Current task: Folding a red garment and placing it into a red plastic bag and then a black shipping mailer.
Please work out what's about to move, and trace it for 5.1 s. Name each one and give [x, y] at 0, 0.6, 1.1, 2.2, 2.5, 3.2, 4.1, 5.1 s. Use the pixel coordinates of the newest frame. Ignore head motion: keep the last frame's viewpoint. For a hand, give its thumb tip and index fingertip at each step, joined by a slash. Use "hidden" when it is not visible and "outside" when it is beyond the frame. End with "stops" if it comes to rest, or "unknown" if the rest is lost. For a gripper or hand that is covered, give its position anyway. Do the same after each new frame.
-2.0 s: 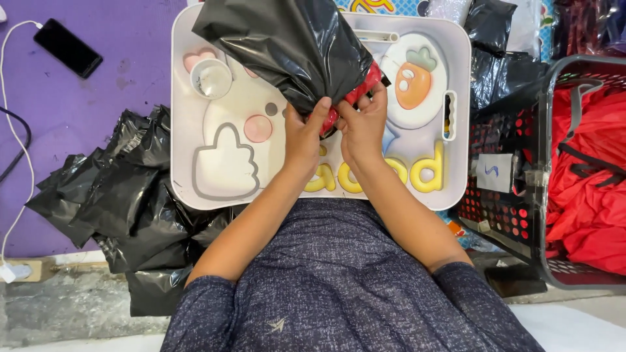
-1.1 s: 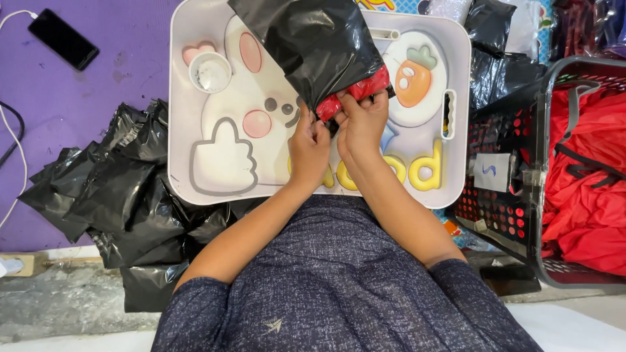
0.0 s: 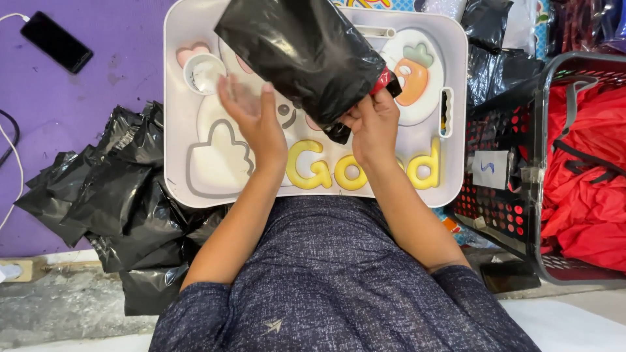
black plastic shipping mailer: [303, 57] [292, 53] [307, 63] [303, 49] [299, 46] [308, 61] [336, 76] [318, 93]
left hand: [279, 82]/[234, 74] [381, 137]/[388, 101] [317, 91]/[300, 79] [309, 89]/[289, 63] [294, 78]/[277, 55] [322, 91]/[304, 69] [332, 112]/[317, 85] [270, 90]/[248, 79]
right hand: [358, 90]/[355, 86] [357, 115]/[360, 126] [349, 95]/[353, 97] [336, 106]/[343, 95] [331, 109]/[344, 93] [332, 103]/[341, 90] [332, 105]/[333, 95] [391, 73]/[401, 60]

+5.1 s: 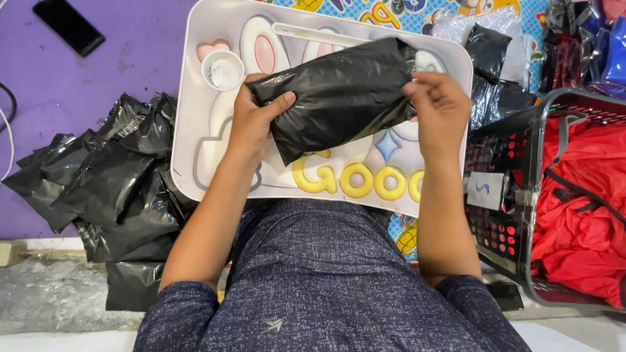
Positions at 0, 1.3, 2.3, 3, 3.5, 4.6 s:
black plastic shipping mailer: [337, 98] [334, 82] [337, 98] stops
left hand: [293, 90]/[271, 78] [334, 130]/[334, 98] [342, 145]/[335, 108] [341, 145]/[334, 110] [335, 146]/[337, 109] [332, 147]/[335, 110]
right hand: [409, 87]/[418, 76] [333, 137]/[335, 105] [337, 152]/[337, 114] [335, 152]/[336, 114] [338, 155]/[339, 119] [335, 157]/[336, 122]

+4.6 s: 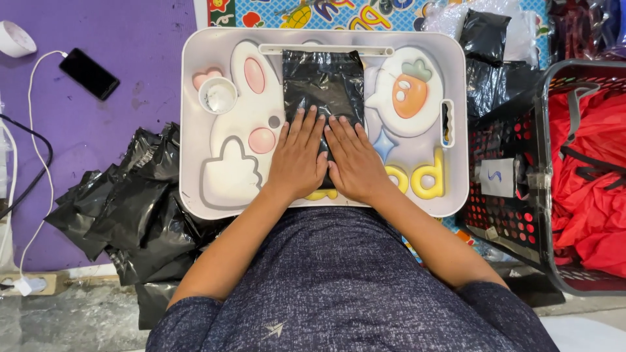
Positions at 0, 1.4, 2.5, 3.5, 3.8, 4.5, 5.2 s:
black plastic shipping mailer: [324, 108] [327, 102] [328, 99] [324, 102] [324, 107] [321, 122] [308, 130]
left hand: [324, 154]/[322, 118] [292, 163]/[301, 106] [315, 93]/[304, 67] [298, 89]/[279, 90] [304, 97]/[288, 112] [296, 118]/[277, 119] [286, 129]/[280, 121]
right hand: [329, 163]/[326, 128] [357, 151]/[350, 130] [341, 112]/[341, 74] [327, 121]/[316, 95] [327, 128]/[316, 100] [321, 144]/[317, 112] [299, 160]/[295, 121]

